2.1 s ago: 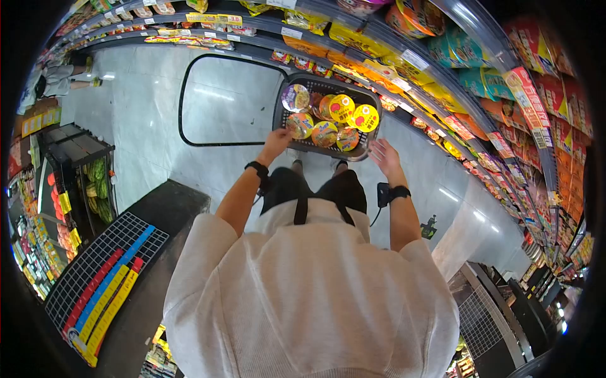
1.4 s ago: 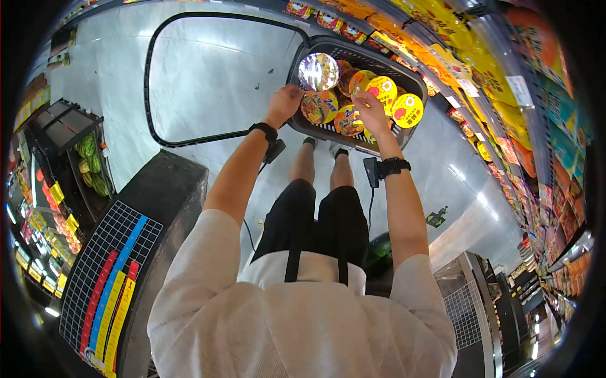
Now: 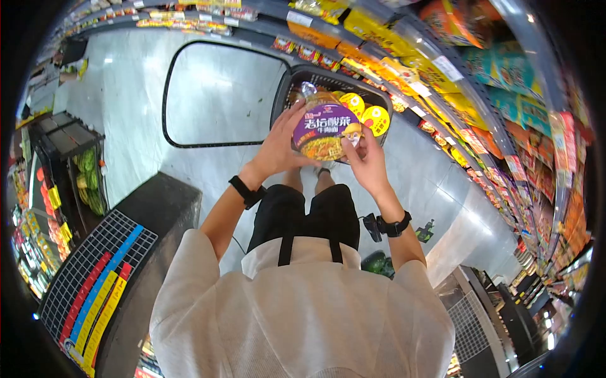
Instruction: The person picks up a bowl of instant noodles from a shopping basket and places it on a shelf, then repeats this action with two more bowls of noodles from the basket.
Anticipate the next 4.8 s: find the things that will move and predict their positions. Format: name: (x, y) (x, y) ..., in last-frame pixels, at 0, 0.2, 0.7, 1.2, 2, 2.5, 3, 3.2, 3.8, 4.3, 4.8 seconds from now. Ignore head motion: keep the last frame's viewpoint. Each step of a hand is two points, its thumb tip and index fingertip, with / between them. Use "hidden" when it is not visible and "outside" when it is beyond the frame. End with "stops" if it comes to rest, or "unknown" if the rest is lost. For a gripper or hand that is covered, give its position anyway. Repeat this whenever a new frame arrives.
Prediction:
purple-lidded instant noodle bowl: (327, 132) (357, 158) (425, 211) (512, 357) hidden hidden hidden hidden hidden hidden hidden
left hand: (317, 164)/(304, 105) (340, 199)/(338, 119) (377, 267)/(417, 156) unknown
right hand: (344, 142)/(354, 122) (373, 163)/(386, 139) (422, 233)/(460, 194) (442, 355)/(537, 340) unknown

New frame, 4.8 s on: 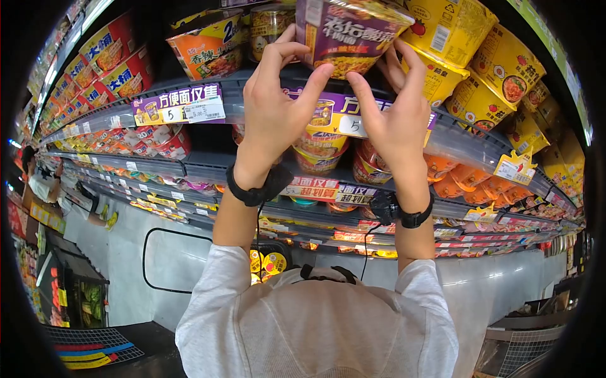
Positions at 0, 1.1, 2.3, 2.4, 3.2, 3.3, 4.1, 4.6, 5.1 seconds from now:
purple-lidded instant noodle bowl: (350, 34) (338, 46) (333, 54) stops
orange and yellow instant noodle bowl: (251, 283) (251, 283) (251, 283) (251, 283) (251, 283) (251, 283) (249, 283) (242, 283) (214, 268)
left hand: (327, 72)/(304, 48) (335, 76)/(303, 10) (305, 226)/(304, 214) (297, 239)/(295, 229) (218, 278)/(218, 277) (222, 281)/(221, 281) (243, 290)/(242, 288) (233, 287)/(232, 285) (197, 275)/(196, 266)
right hand: (352, 78)/(396, 43) (342, 84)/(385, 33) (315, 238)/(316, 218) (319, 235)/(321, 221) (249, 279)/(252, 277) (249, 281)/(251, 280) (250, 286)/(258, 275) (251, 280)/(254, 279) (226, 266)/(231, 266)

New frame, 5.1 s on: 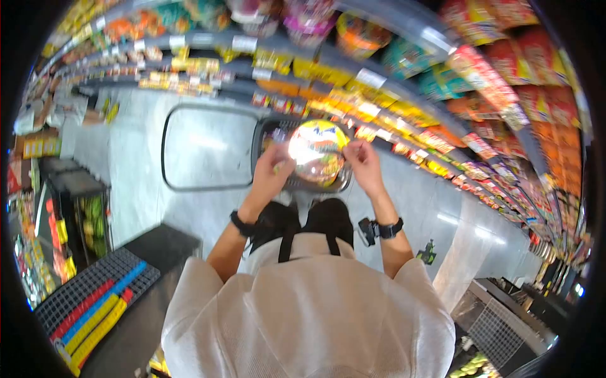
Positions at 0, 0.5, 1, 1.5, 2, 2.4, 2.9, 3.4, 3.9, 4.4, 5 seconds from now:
orange and yellow instant noodle bowl: (318, 150) (356, 145) (409, 177) (493, 233) (507, 264) (483, 244) (475, 228) (470, 223) (458, 218) (440, 204) (387, 134)
left hand: (292, 161)/(291, 147) (313, 178)/(321, 125) (369, 231)/(388, 126) (468, 284)/(507, 230) (494, 300)/(524, 268) (477, 279)/(497, 242) (472, 264)/(487, 226) (473, 262)/(484, 224) (459, 265)/(468, 226) (439, 259)/(445, 218) (384, 207)/(356, 144)
right hand: (344, 149)/(348, 149) (400, 155)/(401, 160) (457, 223)/(456, 221) (501, 283)/(511, 273) (494, 296)/(513, 285) (480, 280)/(497, 263) (476, 267)/(494, 249) (474, 259)/(491, 241) unknown

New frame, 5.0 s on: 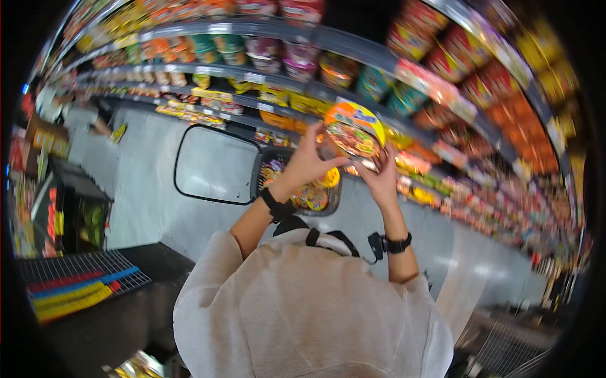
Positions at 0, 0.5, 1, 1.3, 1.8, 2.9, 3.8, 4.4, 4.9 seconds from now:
orange and yellow instant noodle bowl: (354, 132) (326, 86) (334, 69) (337, 67) stops
left hand: (347, 162)/(324, 123) (326, 109)/(306, 76) (337, 85)/(317, 59) (339, 77)/(317, 51) (337, 80)/(316, 54) (340, 67)/(328, 54) (302, 157)/(297, 154) (278, 201)/(277, 199) (264, 186)/(260, 181)
right hand: (356, 166)/(380, 145) (319, 117)/(347, 94) (330, 88)/(354, 75) (337, 80)/(358, 67) (339, 77)/(358, 67) (335, 84)/(356, 68) (334, 156)/(346, 149) (313, 203)/(320, 203) (283, 204)/(288, 198)

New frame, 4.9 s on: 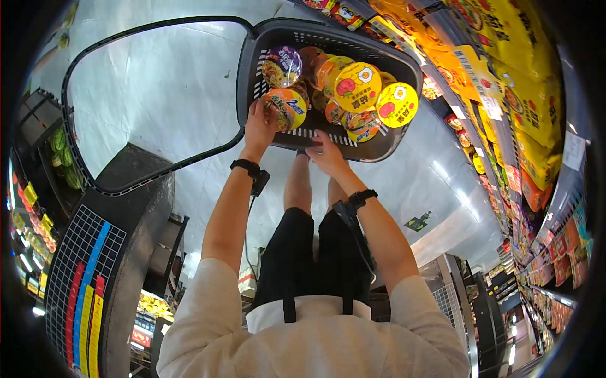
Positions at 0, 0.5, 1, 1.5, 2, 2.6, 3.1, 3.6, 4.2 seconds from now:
orange and yellow instant noodle bowl: (284, 109) (293, 114) (311, 138) (438, 266) outside hidden hidden hidden (546, 337)
left hand: (272, 110)/(264, 95) (282, 122)/(271, 107) (291, 157)/(274, 137) (379, 353)/(402, 357) unknown
right hand: (305, 150)/(316, 131) (312, 142)/(307, 128) (335, 167)/(350, 156) (446, 308)/(467, 296) outside unknown

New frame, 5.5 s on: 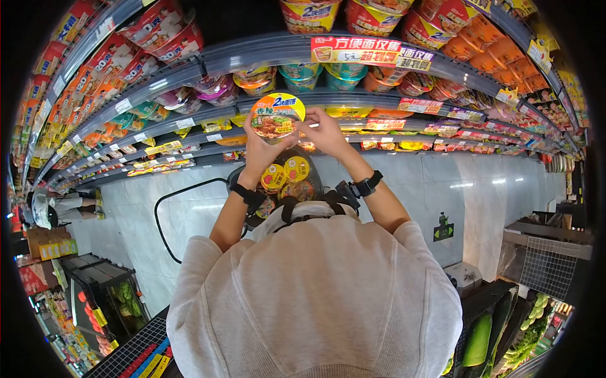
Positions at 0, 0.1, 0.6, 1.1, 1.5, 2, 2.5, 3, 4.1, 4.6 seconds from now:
orange and yellow instant noodle bowl: (277, 117) (266, 115) (225, 135) (218, 144) (220, 144) (265, 138) (336, 156) (413, 163) (417, 154) (381, 143)
left hand: (294, 139)/(255, 112) (282, 135)/(244, 110) (243, 147)/(206, 136) (237, 158)/(201, 147) (240, 159)/(203, 144) (273, 161)/(245, 132) (345, 182)/(319, 145) (421, 188)/(400, 153) (422, 183)/(401, 145) (395, 167)/(356, 129)
right hand: (296, 126)/(302, 116) (284, 121)/(291, 111) (253, 105)/(256, 95) (248, 100)/(250, 90) (246, 106)/(249, 91) (295, 141)/(296, 133) (359, 168)/(357, 163) (422, 183)/(424, 168) (419, 182)/(428, 149) (403, 140)/(406, 119)

